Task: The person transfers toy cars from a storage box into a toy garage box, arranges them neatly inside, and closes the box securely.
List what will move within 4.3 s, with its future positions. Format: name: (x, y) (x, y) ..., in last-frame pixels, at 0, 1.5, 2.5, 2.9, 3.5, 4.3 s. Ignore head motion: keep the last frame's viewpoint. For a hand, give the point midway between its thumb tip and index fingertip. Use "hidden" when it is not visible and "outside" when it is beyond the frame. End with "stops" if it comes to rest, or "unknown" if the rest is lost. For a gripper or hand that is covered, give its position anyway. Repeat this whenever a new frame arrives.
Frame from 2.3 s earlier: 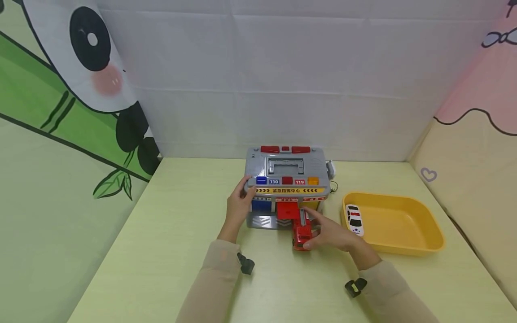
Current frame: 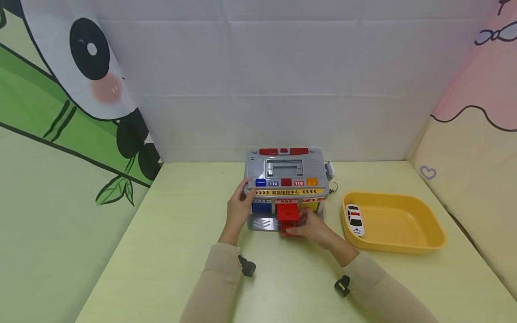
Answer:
right hand: (285, 223) (286, 223) (290, 217) (295, 212) (289, 199) (286, 197)

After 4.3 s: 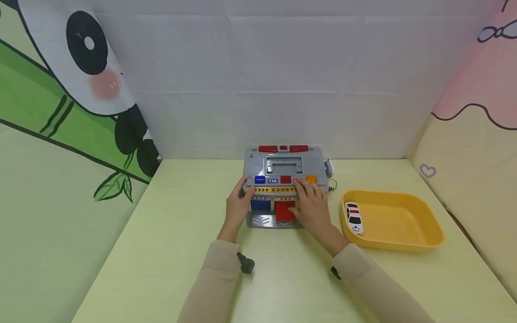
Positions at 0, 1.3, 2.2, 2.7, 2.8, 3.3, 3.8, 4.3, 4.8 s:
right hand: (285, 195) (285, 191) (290, 202) (298, 207) (300, 207) (307, 207) (316, 206) (328, 205) (345, 201)

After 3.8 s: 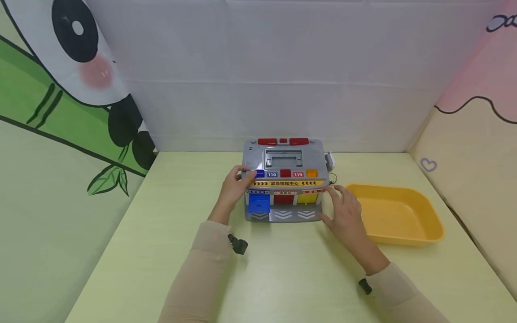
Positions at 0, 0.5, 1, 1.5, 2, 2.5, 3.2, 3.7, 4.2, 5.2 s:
right hand: (316, 201) (328, 200) (345, 196) (347, 197) (345, 203) (345, 207) (345, 209) (346, 208) (349, 206) (355, 201)

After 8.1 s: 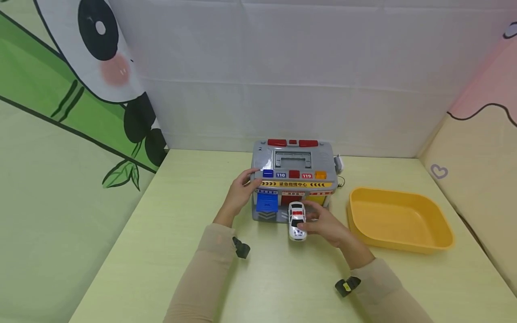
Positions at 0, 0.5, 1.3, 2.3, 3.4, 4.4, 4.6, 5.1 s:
white toy police car: (297, 222) (285, 222) (269, 224) (266, 221) hidden hidden hidden hidden
right hand: (292, 213) (280, 214) (266, 213) (265, 210) (267, 211) (274, 206) (275, 203) (272, 199)

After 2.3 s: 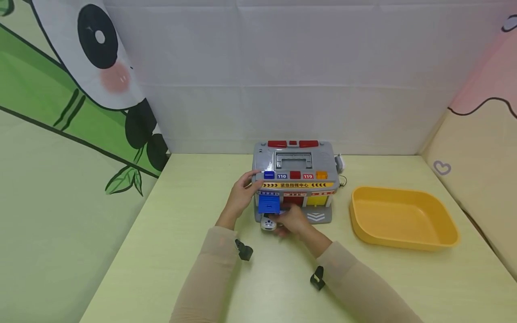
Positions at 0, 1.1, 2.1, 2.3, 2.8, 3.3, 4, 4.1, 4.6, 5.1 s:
right hand: (267, 212) (269, 213) (276, 207) (277, 205) (273, 201) (272, 195) (272, 194) (272, 194) (273, 193) (273, 189)

